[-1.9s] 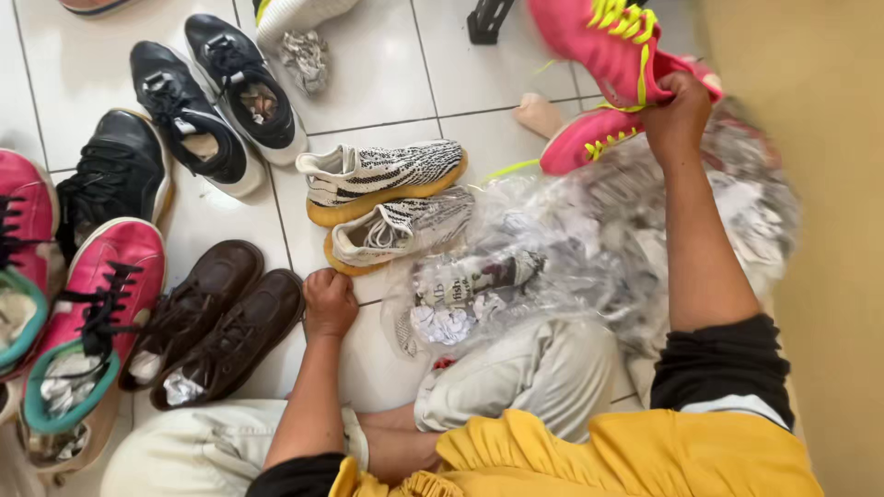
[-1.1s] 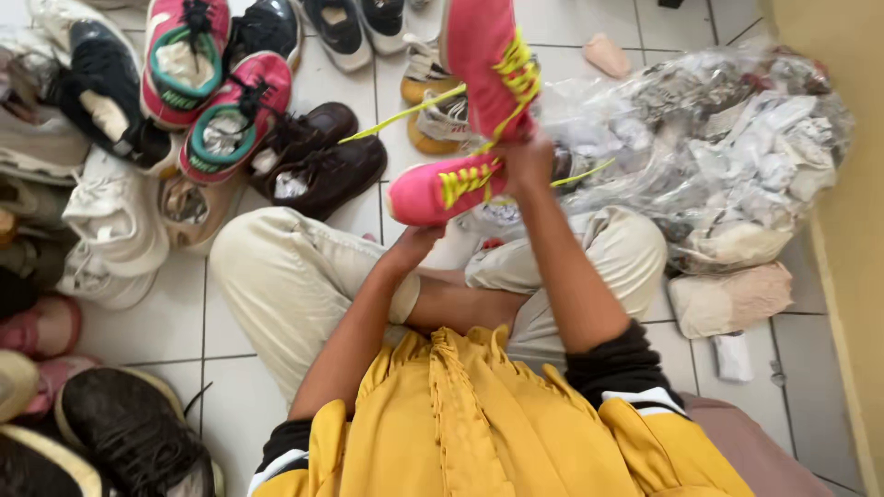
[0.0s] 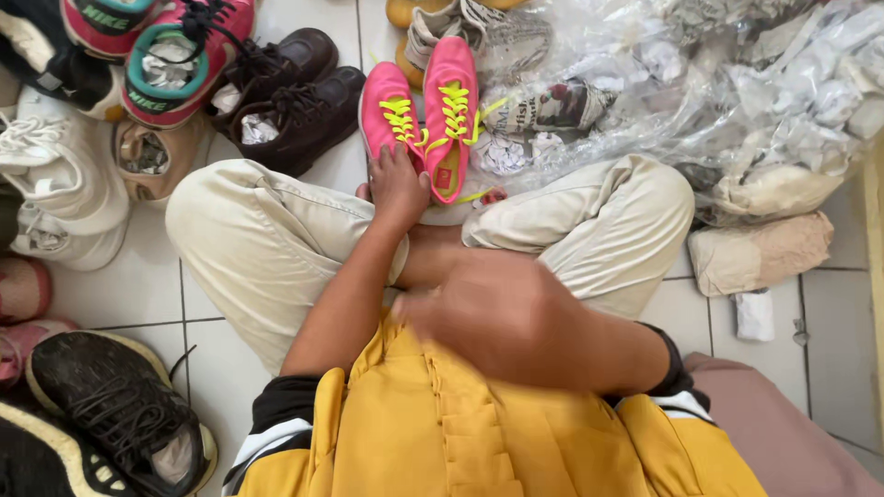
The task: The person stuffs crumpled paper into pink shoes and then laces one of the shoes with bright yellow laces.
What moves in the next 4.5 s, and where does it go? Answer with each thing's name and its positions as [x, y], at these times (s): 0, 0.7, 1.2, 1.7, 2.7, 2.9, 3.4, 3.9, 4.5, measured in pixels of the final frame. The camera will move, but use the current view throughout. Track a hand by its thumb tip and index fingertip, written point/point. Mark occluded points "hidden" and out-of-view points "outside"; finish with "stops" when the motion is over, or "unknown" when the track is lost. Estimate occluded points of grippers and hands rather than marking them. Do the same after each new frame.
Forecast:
pink sneaker with yellow laces: [450, 117] [455, 110] [455, 114] [452, 114] [448, 132] [449, 137] [452, 121] stops
left hand: [425, 175]/[396, 145] [458, 153]/[444, 133] [437, 139]/[432, 127] [455, 144]/[456, 151] [452, 136]/[448, 144] [449, 134]/[444, 142] [463, 135]/[456, 140] [462, 142]/[456, 147] [455, 148]/[454, 149]
right hand: [428, 325]/[401, 317] [483, 141]/[478, 128] [481, 147]/[475, 123] [476, 158]/[470, 132] [477, 144]/[472, 132] [479, 150]/[471, 132] [530, 157]/[555, 129] [553, 120]/[549, 102] [623, 136]/[683, 113]

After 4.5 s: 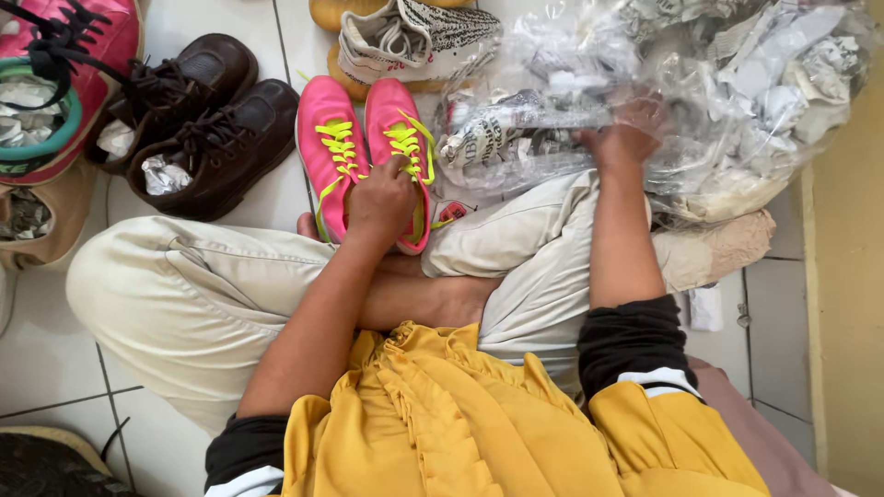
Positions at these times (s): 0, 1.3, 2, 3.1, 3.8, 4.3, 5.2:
pink sneaker with yellow laces: [399, 159] [387, 170] [387, 170] [387, 170] [398, 165] [395, 168] [405, 179]
crumpled newspaper wad: hidden [437, 241] [383, 207] [473, 268] [474, 235] [469, 243] [435, 230]
crumpled white paper wad: hidden [479, 156] [528, 131] stops
left hand: [404, 184]/[403, 184] [455, 224]/[439, 177] [330, 143]/[362, 148] [460, 281]/[467, 255] [417, 186]/[418, 177] [406, 176]/[404, 175] [414, 179]/[400, 181]
right hand: [579, 153]/[637, 126] [450, 239]/[491, 188] [563, 162]/[631, 136] [484, 317]/[482, 214] [481, 262]/[501, 222] [474, 269]/[494, 231] [436, 263]/[466, 225]

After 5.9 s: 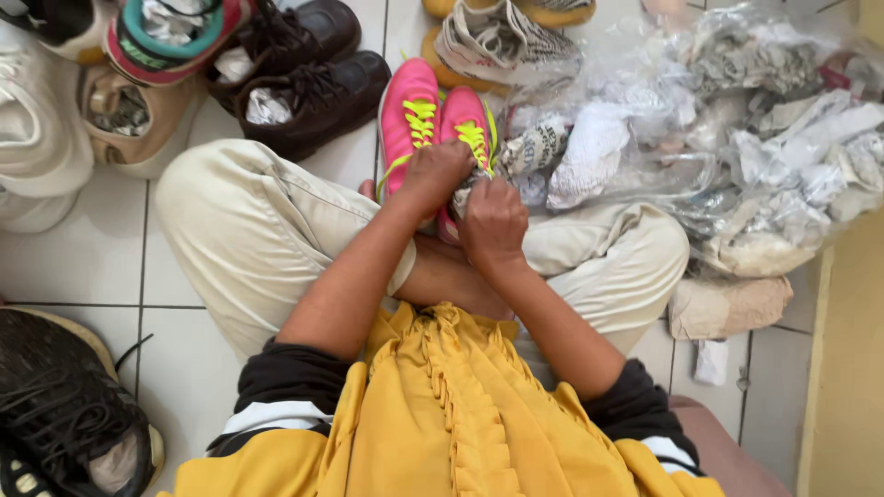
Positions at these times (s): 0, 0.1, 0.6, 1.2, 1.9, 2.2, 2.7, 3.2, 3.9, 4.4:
pink sneaker with yellow laces: [467, 152] [466, 151] [464, 146] [463, 140] [459, 144] [456, 142] [450, 151] [453, 150] [445, 147] [454, 144]
crumpled newspaper wad: [470, 193] [469, 194] [493, 187] [483, 189] [475, 198] [475, 195] [474, 197] [476, 194] [473, 190] [470, 186]
left hand: [477, 158]/[461, 158] [474, 161]/[458, 161] [478, 159]/[471, 157] [477, 164]/[470, 151] [472, 164]/[464, 151] [468, 162]/[461, 151] [464, 168]/[456, 156] [469, 165]/[465, 159] [456, 154]/[455, 159] [461, 163]/[459, 165]
right hand: [477, 187]/[482, 196] [478, 186]/[479, 197] [483, 198]/[516, 156] [486, 194]/[493, 192] [479, 215]/[484, 193] [463, 210]/[483, 183] [450, 216]/[471, 186] [454, 209]/[480, 165] [458, 197]/[484, 169] [462, 203]/[481, 180]

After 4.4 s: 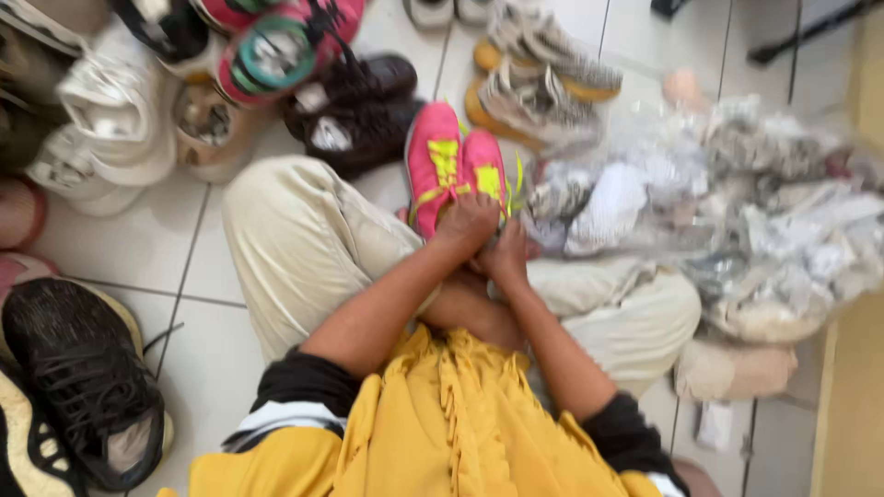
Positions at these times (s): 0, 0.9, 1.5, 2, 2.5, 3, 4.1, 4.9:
crumpled newspaper wad: [491, 228] [489, 218] [497, 223] [499, 221] [496, 208] [494, 218] [488, 227] hidden
left hand: [486, 208]/[485, 210] [471, 231]/[467, 211] [487, 221]/[466, 202] [492, 197]/[489, 198] [493, 224]/[493, 188] [483, 222]/[488, 195] [475, 220]/[479, 195] [481, 223]/[487, 200]
right hand: [483, 245]/[503, 226] [471, 232]/[504, 209] [511, 220]/[510, 215] [481, 236]/[502, 217] [486, 236]/[500, 213] [489, 240]/[504, 222] [494, 227]/[496, 217] [496, 228]/[505, 209]

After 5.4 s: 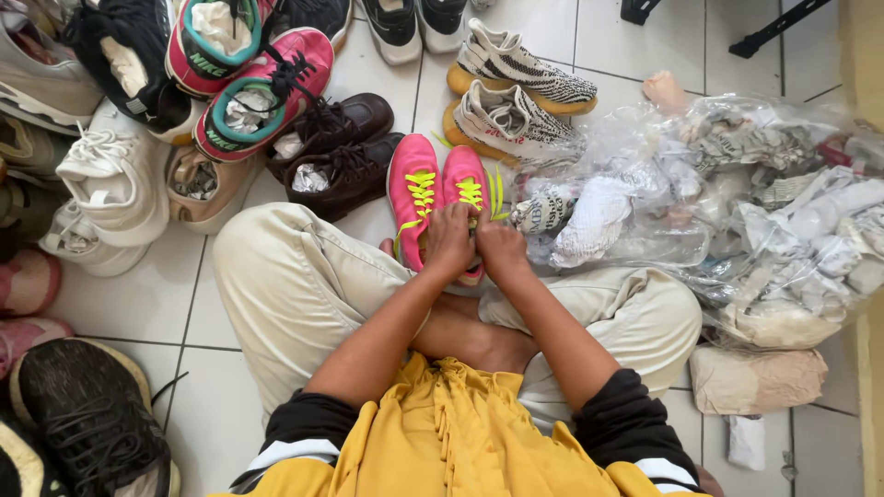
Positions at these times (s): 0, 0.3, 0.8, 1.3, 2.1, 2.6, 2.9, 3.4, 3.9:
crumpled newspaper wad: hidden hidden hidden [482, 237] [486, 258] stops
left hand: [470, 238]/[472, 218] [476, 235]/[475, 218] [489, 236]/[477, 213] [478, 247]/[465, 215] [481, 217]/[473, 225] [477, 228]/[475, 230] [475, 234]/[473, 233] [477, 238]/[471, 232] [478, 229]/[478, 223]
right hand: [490, 229]/[488, 214] [488, 237]/[490, 216] [479, 253]/[495, 230] [478, 256]/[495, 240] [481, 226]/[483, 217] [486, 224]/[486, 221] [491, 236]/[488, 233] [500, 239]/[496, 237] [509, 241]/[506, 239]

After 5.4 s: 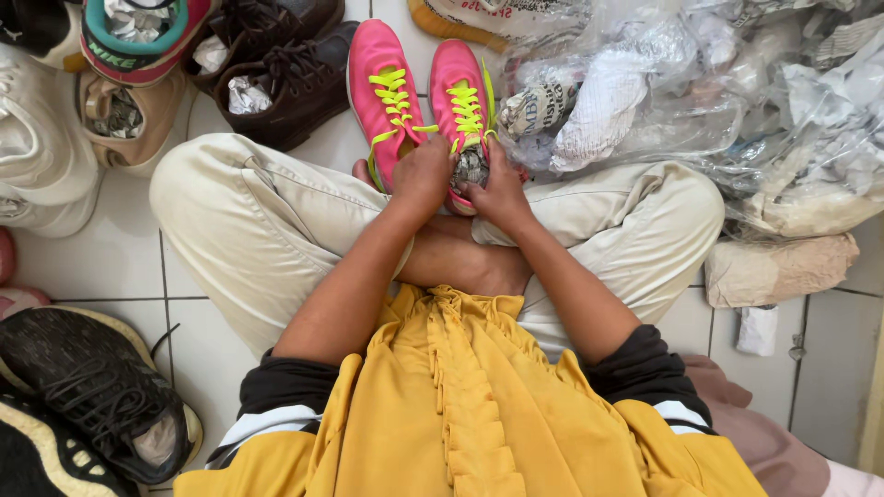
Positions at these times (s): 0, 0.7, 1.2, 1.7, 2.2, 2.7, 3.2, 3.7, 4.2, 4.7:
left hand: [455, 156]/[441, 155] [451, 156]/[443, 153] [422, 145]/[422, 157] [342, 113]/[342, 118] [318, 108]/[330, 86] [443, 126]/[447, 127] [430, 124]/[440, 135] [431, 122]/[447, 123] [484, 117]/[481, 125] [463, 117]/[468, 78]
right hand: [457, 184]/[486, 132] [469, 163]/[502, 120] [495, 153]/[504, 167] [608, 129]/[604, 124] [569, 116]/[599, 94] [483, 132]/[482, 124] [497, 125]/[492, 127] [498, 124]/[494, 130] [479, 113]/[480, 111] [472, 121]/[471, 117]

